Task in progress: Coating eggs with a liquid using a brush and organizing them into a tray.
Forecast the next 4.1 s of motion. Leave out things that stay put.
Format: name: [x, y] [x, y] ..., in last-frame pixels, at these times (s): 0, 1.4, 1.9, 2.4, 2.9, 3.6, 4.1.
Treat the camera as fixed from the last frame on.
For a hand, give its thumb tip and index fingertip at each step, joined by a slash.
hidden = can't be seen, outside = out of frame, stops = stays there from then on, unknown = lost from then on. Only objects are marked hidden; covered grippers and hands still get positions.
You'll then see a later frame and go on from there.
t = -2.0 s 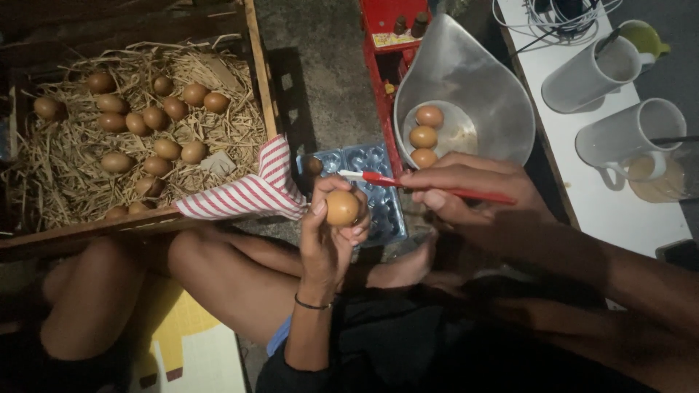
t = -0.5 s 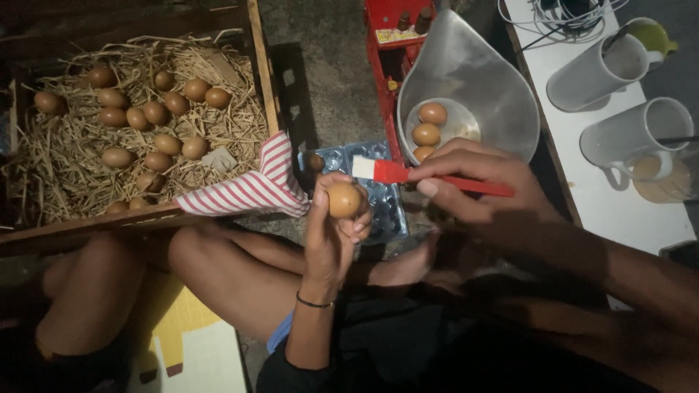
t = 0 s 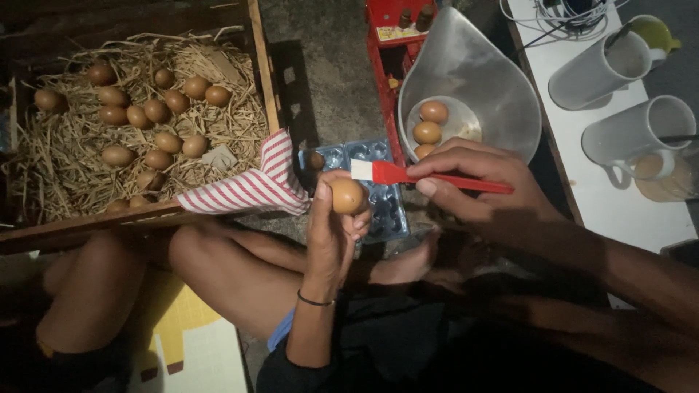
red brush with white bristles: [433, 179] [433, 181] [424, 195] [422, 188] [423, 203] [417, 195] [415, 207]
left hand: [322, 185]/[349, 176] [325, 187]/[354, 178] [318, 183]/[353, 168] [322, 180]/[357, 162] [322, 182]/[355, 170] [313, 180]/[344, 170] [308, 178]/[345, 163]
right hand: [428, 194]/[410, 179] [433, 198]/[416, 185] [427, 208]/[409, 196] [425, 202]/[403, 188] [424, 213]/[403, 198] [414, 210]/[397, 200] [411, 223]/[400, 215]

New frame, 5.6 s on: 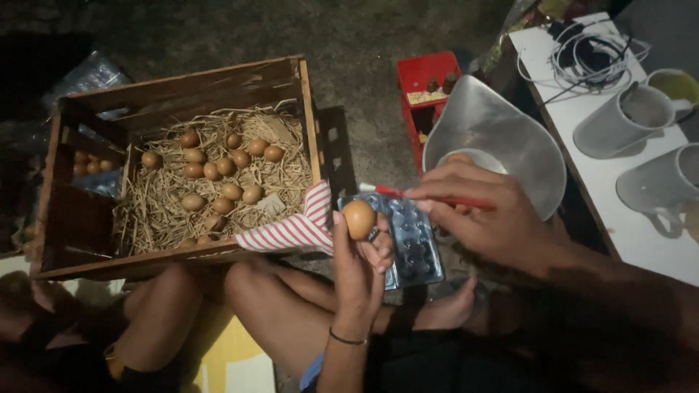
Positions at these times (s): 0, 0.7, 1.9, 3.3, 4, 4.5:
brown egg: [358, 219] [364, 226] [347, 213] [344, 213] [344, 217] [364, 216]
red brush with white bristles: [428, 196] [421, 183] [412, 199] [396, 251] [400, 252] [416, 216]
left hand: [335, 215]/[367, 207] [340, 216]/[358, 202] [323, 209]/[348, 196] [325, 213]/[346, 193] [324, 215]/[348, 203] [341, 215]/[369, 210]
right hand: [428, 218]/[410, 204] [419, 202]/[407, 191] [409, 225]/[383, 203] [406, 267]/[373, 252] [408, 263]/[379, 252] [416, 225]/[400, 213]

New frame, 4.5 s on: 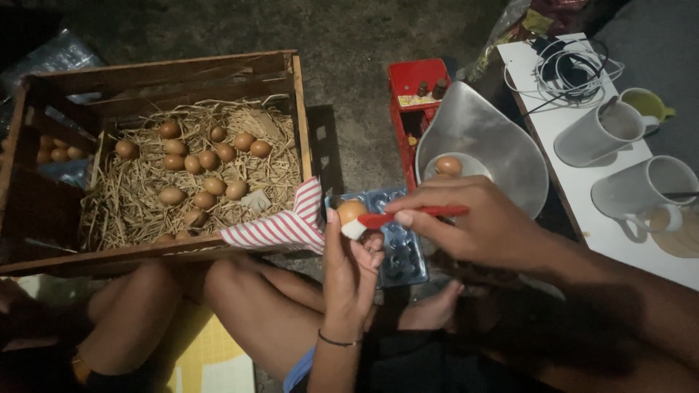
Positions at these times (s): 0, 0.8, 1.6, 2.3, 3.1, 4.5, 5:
red brush with white bristles: [406, 216] [407, 241] [409, 242] [422, 200] [428, 194] [428, 197] [419, 215]
right hand: [407, 225]/[390, 213] [406, 254]/[387, 246] [413, 255]/[391, 245] [420, 215]/[401, 199] [424, 207]/[408, 190] [426, 210]/[406, 196] [418, 226]/[397, 215]

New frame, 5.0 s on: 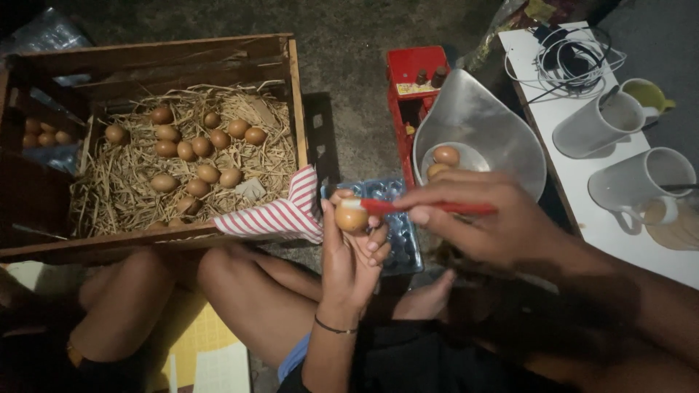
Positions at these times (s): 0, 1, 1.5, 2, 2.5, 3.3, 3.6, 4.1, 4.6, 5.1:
brown egg: [351, 215] [364, 206] [362, 210] [359, 211] [354, 210] [357, 211] [354, 208] [360, 209] [357, 210] [363, 213]
red brush with white bristles: [419, 206] [426, 212] [430, 191] [424, 225] [428, 204] [430, 198] [425, 225] [435, 196] [426, 224] [434, 208]
left hand: [323, 204]/[346, 196] [338, 204]/[358, 179] [338, 203]/[361, 187] [339, 208]/[356, 186] [330, 206]/[371, 202] [334, 205]/[357, 188] [330, 203]/[366, 196] [339, 203]/[372, 193] [337, 205]/[352, 185] [340, 203]/[373, 202]
right hand: [419, 218]/[397, 207] [429, 222]/[410, 212] [435, 210]/[410, 189] [431, 235]/[405, 224] [434, 222]/[408, 202] [434, 217]/[408, 198] [432, 241]/[403, 227] [437, 213]/[414, 196] [436, 240]/[408, 229] [436, 220]/[412, 207]

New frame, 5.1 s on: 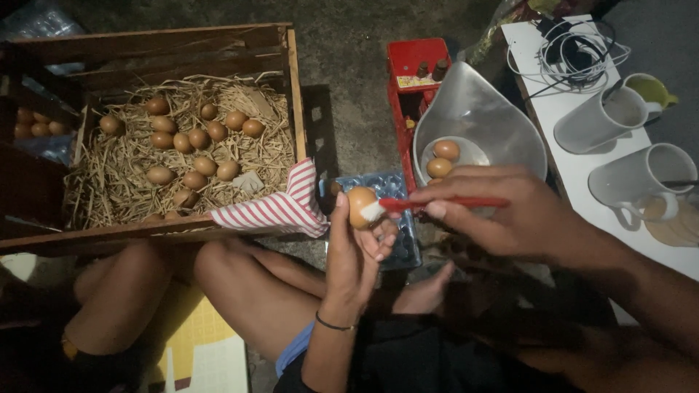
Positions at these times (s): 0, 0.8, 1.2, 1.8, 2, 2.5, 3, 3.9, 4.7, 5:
red brush with white bristles: [436, 203] [426, 222] [438, 188] [425, 218] [435, 205] [429, 209] [438, 211] [433, 211] [435, 215] [438, 208]
left hand: [339, 197]/[373, 196] [337, 198]/[358, 180] [343, 200]/[375, 197] [337, 200]/[373, 196] [350, 202]/[369, 181] [345, 199]/[367, 183] [339, 196]/[373, 198] [349, 200]/[369, 197] [343, 201]/[367, 192] [352, 200]/[374, 193]
right hand: [438, 216]/[413, 202] [436, 234]/[409, 227] [442, 206]/[417, 187] [433, 230]/[405, 218] [438, 216]/[416, 206] [433, 233]/[415, 218] [436, 221]/[416, 209] [434, 221]/[417, 211] [440, 229]/[417, 217] [439, 220]/[421, 208]

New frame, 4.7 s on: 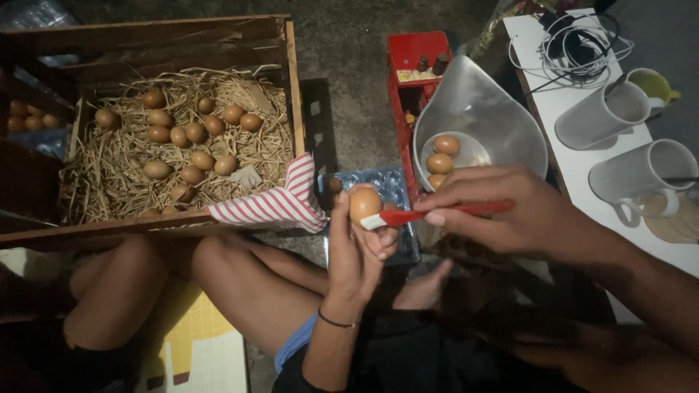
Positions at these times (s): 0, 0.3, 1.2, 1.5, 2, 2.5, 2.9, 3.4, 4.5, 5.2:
red brush with white bristles: [437, 212] [440, 205] [431, 220] [448, 183] [431, 226] [449, 188] [434, 216] [440, 201] [440, 209] [439, 191]
right hand: [441, 226]/[419, 213] [441, 217]/[422, 204] [439, 238]/[412, 221] [447, 199]/[428, 181] [436, 243]/[412, 230] [445, 204]/[427, 186] [441, 237]/[413, 221] [444, 217]/[421, 204] [444, 221]/[417, 208] [443, 207]/[418, 191]

